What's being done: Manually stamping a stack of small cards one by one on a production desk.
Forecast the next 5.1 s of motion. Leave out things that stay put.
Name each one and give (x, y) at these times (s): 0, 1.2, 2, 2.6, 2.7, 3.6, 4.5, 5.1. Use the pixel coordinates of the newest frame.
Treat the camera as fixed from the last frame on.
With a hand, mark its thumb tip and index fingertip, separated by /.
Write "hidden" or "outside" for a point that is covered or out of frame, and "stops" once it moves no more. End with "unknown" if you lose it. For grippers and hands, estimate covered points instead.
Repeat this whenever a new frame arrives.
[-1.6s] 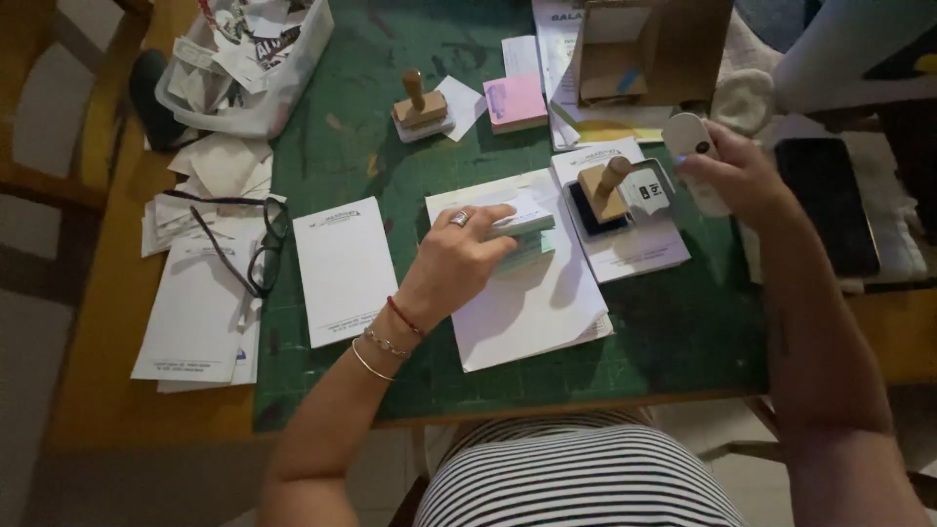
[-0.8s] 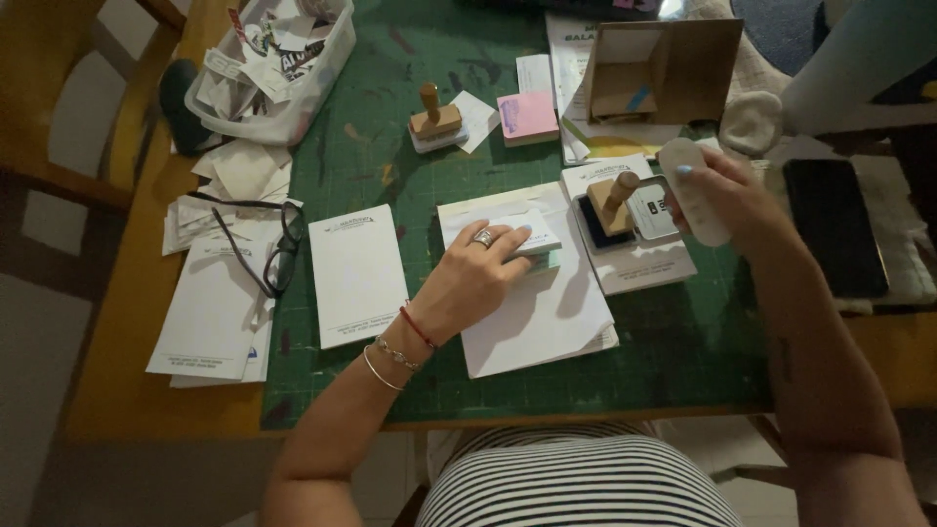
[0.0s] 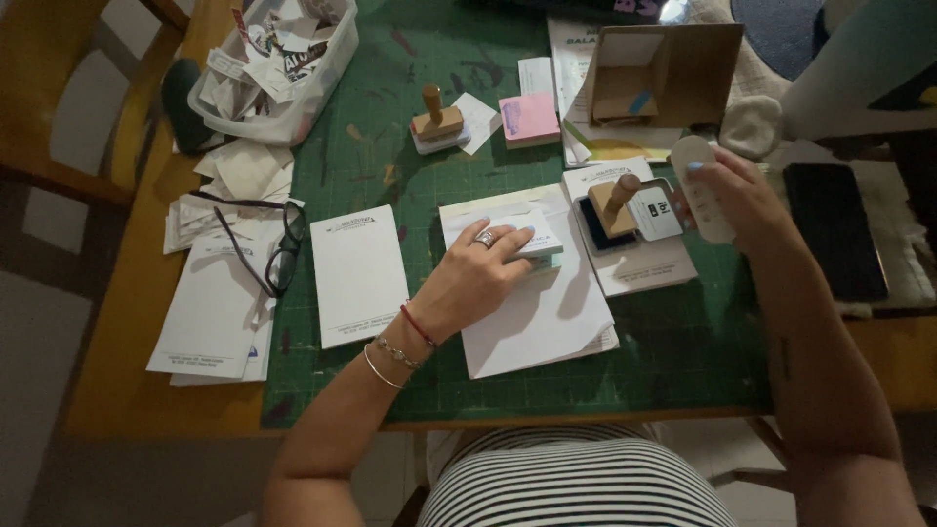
right hand: (689, 166)/(677, 167) (697, 154)/(674, 172) (693, 155)/(671, 174) (685, 168)/(673, 167) (685, 168)/(676, 166) (690, 162)/(688, 167) (706, 151)/(679, 168) (701, 153)/(687, 164)

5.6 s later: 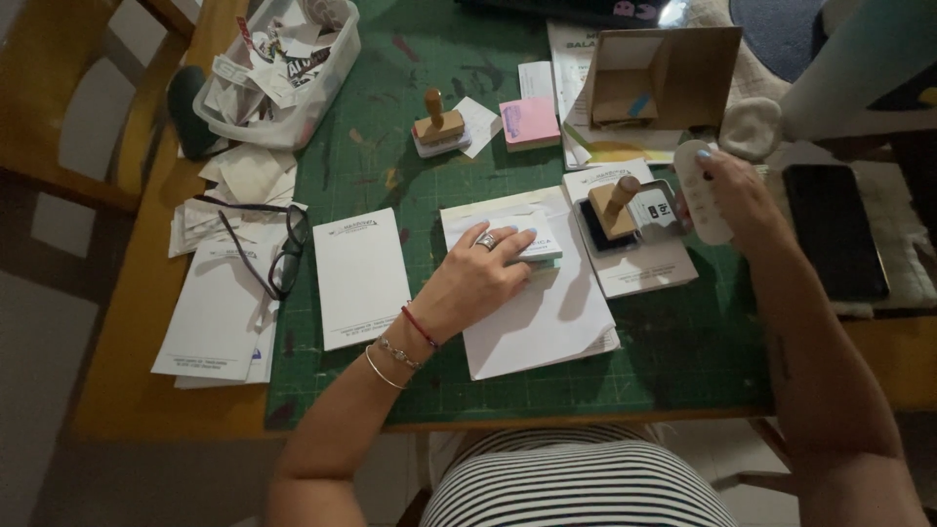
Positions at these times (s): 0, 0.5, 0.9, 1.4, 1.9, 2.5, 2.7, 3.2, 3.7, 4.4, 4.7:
white remote control: (703, 192) (702, 192) (702, 192) (701, 192) (692, 200) (688, 206) stops
black smartphone: (836, 231) (836, 231) (836, 231) (836, 231) (836, 231) (831, 228) (832, 228) (856, 110) (808, 124) (843, 216) (843, 216)
right hand: (701, 152)/(684, 166) (698, 155)/(682, 168) (699, 154)/(675, 171) (698, 155)/(681, 171) (681, 176)/(686, 181) (787, 225)/(867, 197) (792, 223)/(880, 195) (799, 155)/(929, 93) (758, 153)/(885, 87) (675, 187)/(682, 178) (685, 198)/(690, 172)

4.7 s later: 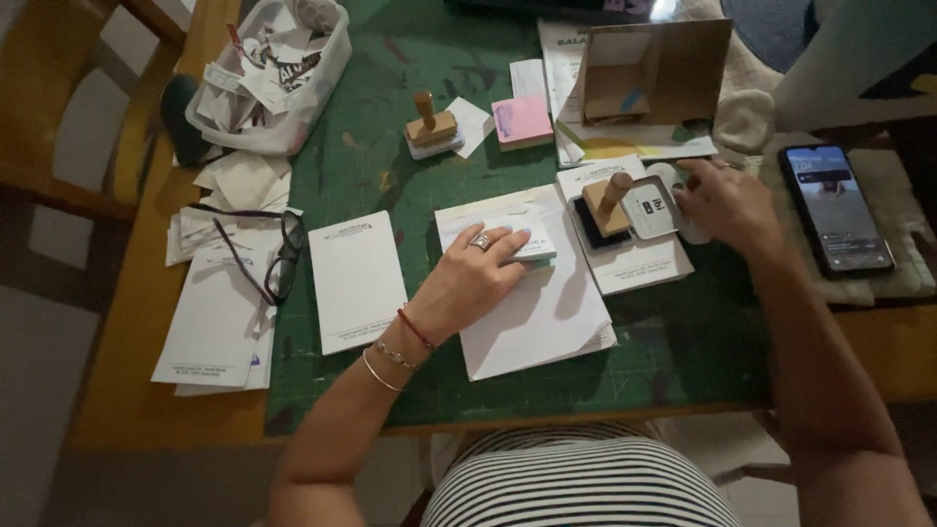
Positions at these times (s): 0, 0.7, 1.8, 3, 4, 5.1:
white remote control: (679, 201) (684, 194) (727, 184) (724, 187) (728, 185) (728, 181)
right hand: (678, 194)/(683, 167) (676, 193)/(689, 171) (713, 153)/(712, 152) (705, 163)/(704, 157) (706, 160)/(706, 159) (717, 160)/(716, 149)

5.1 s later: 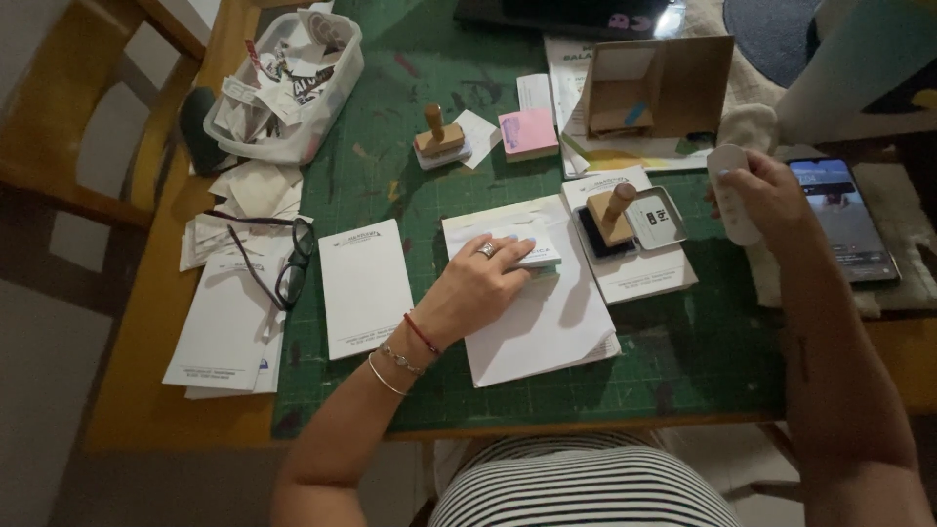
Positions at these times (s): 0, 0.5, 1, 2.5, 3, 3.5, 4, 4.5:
right hand: (722, 173)/(721, 162) (722, 174)/(715, 166) (720, 174)/(712, 165) (713, 177)/(705, 169) (712, 179)/(706, 169) (712, 180)/(706, 170) (710, 173)/(702, 172) (715, 167)/(709, 175)

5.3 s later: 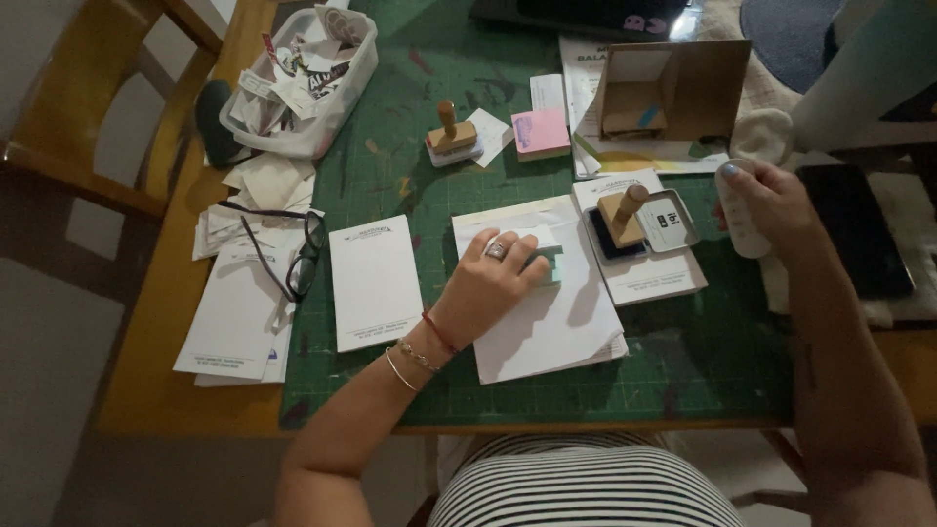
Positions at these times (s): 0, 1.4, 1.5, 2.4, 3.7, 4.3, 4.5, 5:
white remote control: (744, 208) (708, 232) (688, 231) (630, 253) stops
left hand: (536, 259)/(534, 263) (545, 281)/(544, 278) stops
right hand: (728, 173)/(723, 179) (698, 210)/(671, 190) (673, 212)/(638, 188) (622, 229)/(598, 213) stops

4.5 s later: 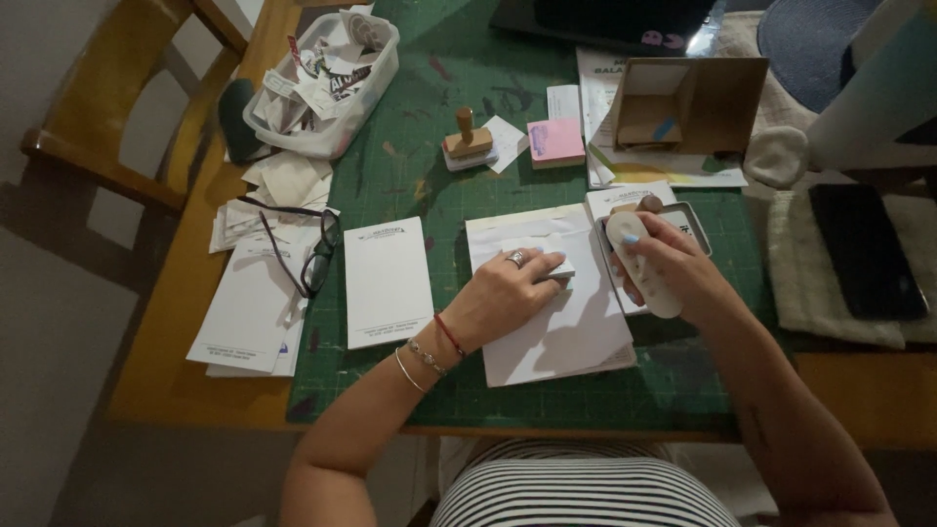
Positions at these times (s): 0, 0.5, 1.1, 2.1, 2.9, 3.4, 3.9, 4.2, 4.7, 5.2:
right hand: (637, 241)/(612, 225) (638, 239)/(614, 223) (638, 239)/(614, 229) (628, 238)/(605, 248) stops

